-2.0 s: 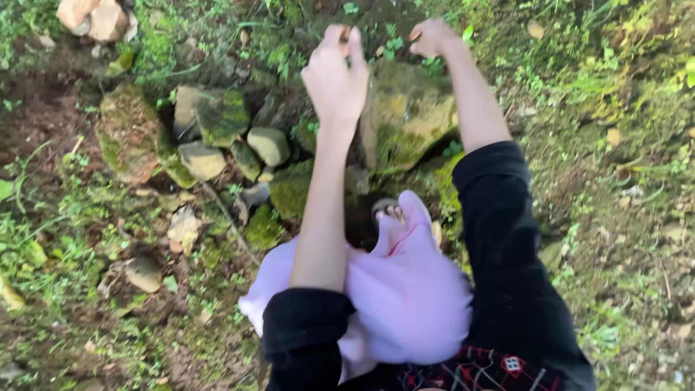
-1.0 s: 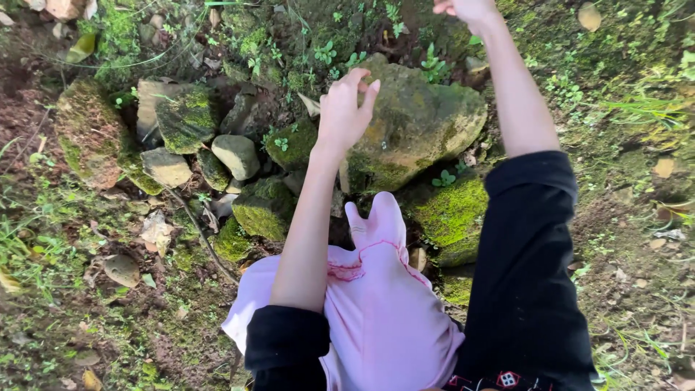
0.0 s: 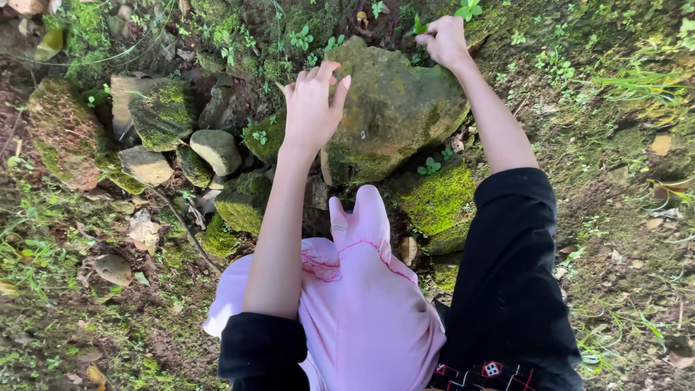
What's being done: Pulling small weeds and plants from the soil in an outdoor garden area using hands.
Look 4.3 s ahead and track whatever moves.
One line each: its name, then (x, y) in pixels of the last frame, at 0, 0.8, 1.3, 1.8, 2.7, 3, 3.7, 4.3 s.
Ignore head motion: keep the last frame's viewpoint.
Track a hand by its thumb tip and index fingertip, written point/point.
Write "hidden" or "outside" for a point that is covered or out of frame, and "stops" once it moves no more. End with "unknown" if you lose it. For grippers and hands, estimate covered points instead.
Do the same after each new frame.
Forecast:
bunch of leafy green weeds: (419, 29) (410, 45) (405, 43) (348, 57) (214, 92) (182, 81) stops
left hand: (345, 82)/(337, 70) (341, 80)/(333, 68) (345, 79)/(336, 65) (326, 69)/(353, 73) (203, 70)/(215, 58) (178, 69)/(189, 57) stops
right hand: (420, 38)/(420, 33) (414, 61)/(434, 56) (427, 43)/(416, 44) (402, 6)/outside (268, 75)/(257, 53) (315, 93)/(312, 81) outside (302, 37)/(308, 31)

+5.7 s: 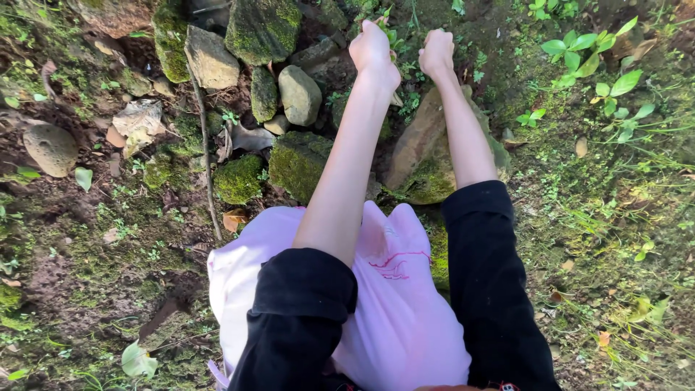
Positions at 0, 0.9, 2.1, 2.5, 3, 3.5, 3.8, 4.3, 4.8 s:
bunch of leafy green weeds: (391, 41) (389, 52) outside outside outside hidden hidden hidden hidden
left hand: (363, 24)/(385, 23) (371, 52)/(387, 58) outside outside/(25, 363) outside outside (48, 305)/outside (418, 124)/(409, 94) (345, 108)/(338, 99)
right hand: (430, 49)/(433, 49) (395, 87)/(390, 78) (411, 213)/(413, 199) (460, 189)/(461, 173) unknown

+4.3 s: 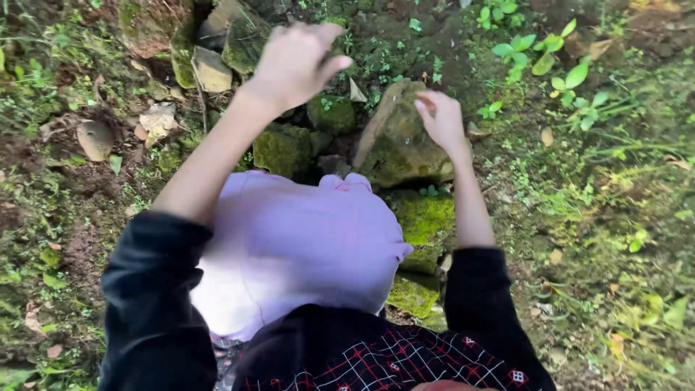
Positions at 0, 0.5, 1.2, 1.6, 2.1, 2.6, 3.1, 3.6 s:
small bunch of weed sprigs: hidden hidden hidden hidden hidden (391, 42) (366, 59) (350, 70)
left hand: (339, 63)/(330, 41) (324, 100)/(318, 93) (331, 65)/(318, 51) (335, 54)/(328, 53) (333, 51)/(332, 50) (333, 39)/(332, 42) (366, 55)/(379, 60) (353, 59)/(361, 64)
right hand: (419, 106)/(418, 96) (364, 78)/(363, 69) (387, 56)/(384, 51) (361, 52)/(359, 44) (356, 50)/(356, 48) (390, 38)/(388, 38) (369, 59)/(368, 58) (375, 99)/(375, 83)

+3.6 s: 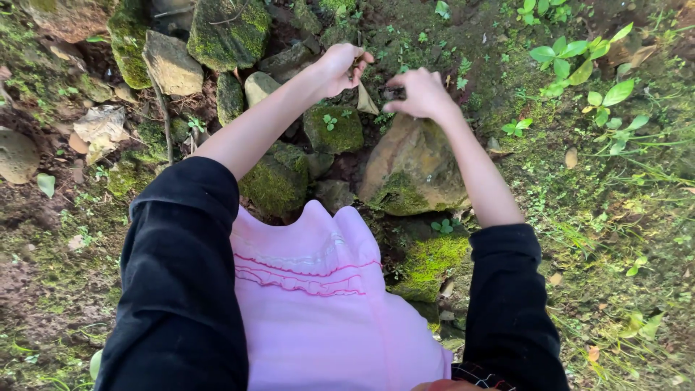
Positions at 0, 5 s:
left hand: (361, 53)/(371, 61) (467, 384)/(462, 386)
right hand: (385, 107)/(386, 84) outside

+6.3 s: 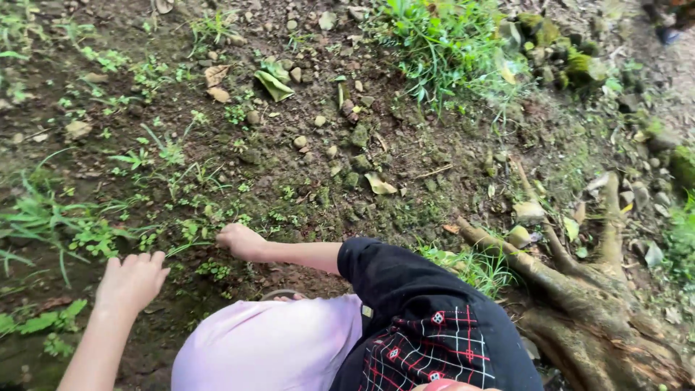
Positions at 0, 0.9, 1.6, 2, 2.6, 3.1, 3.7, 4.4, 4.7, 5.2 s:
left hand: (163, 270)/(150, 261) (197, 238)/(198, 232) (197, 239)/(195, 238) (202, 244)/(198, 246) (183, 250)/(185, 243) (195, 250)/(197, 252) (179, 263)/(183, 272) (179, 267)/(177, 263) (178, 267)/(178, 265) (181, 261)/(179, 265)
right hand: (229, 239)/(226, 246) (243, 245)/(245, 238) (253, 234)/(247, 227) (264, 239)/(253, 232) (394, 252)/(402, 249) (241, 233)/(237, 228) (217, 234)/(217, 225) (233, 234)/(225, 237) (228, 234)/(229, 234) (226, 234)/(228, 233)

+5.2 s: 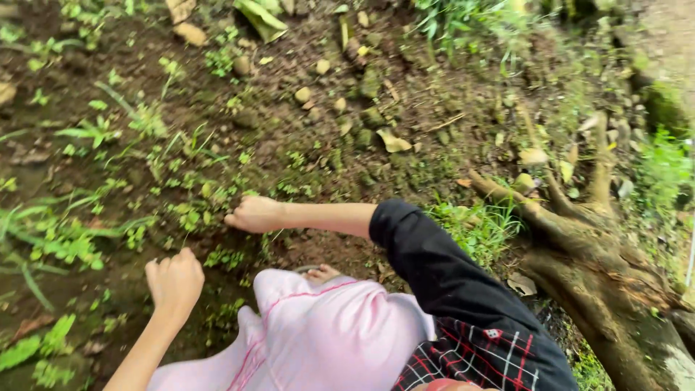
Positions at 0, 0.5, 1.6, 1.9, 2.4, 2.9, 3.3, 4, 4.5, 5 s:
left hand: (189, 260)/(187, 265) (188, 258)/(184, 263) (291, 233)/(289, 206) (227, 239)/(222, 238) (238, 266)/(214, 261) (230, 250)/(208, 252) (220, 252)/(220, 248) (257, 230)/(268, 234) (127, 222)/(116, 201) (121, 248)/(134, 254)
right hand: (237, 222)/(238, 220) (272, 223)/(265, 226) (366, 192)/(358, 198) (470, 219)/(481, 223) (254, 248)/(268, 225) (261, 236)/(272, 237) (367, 203)/(376, 208) (264, 241)/(253, 224) (367, 209)/(377, 190) (135, 238)/(143, 242)

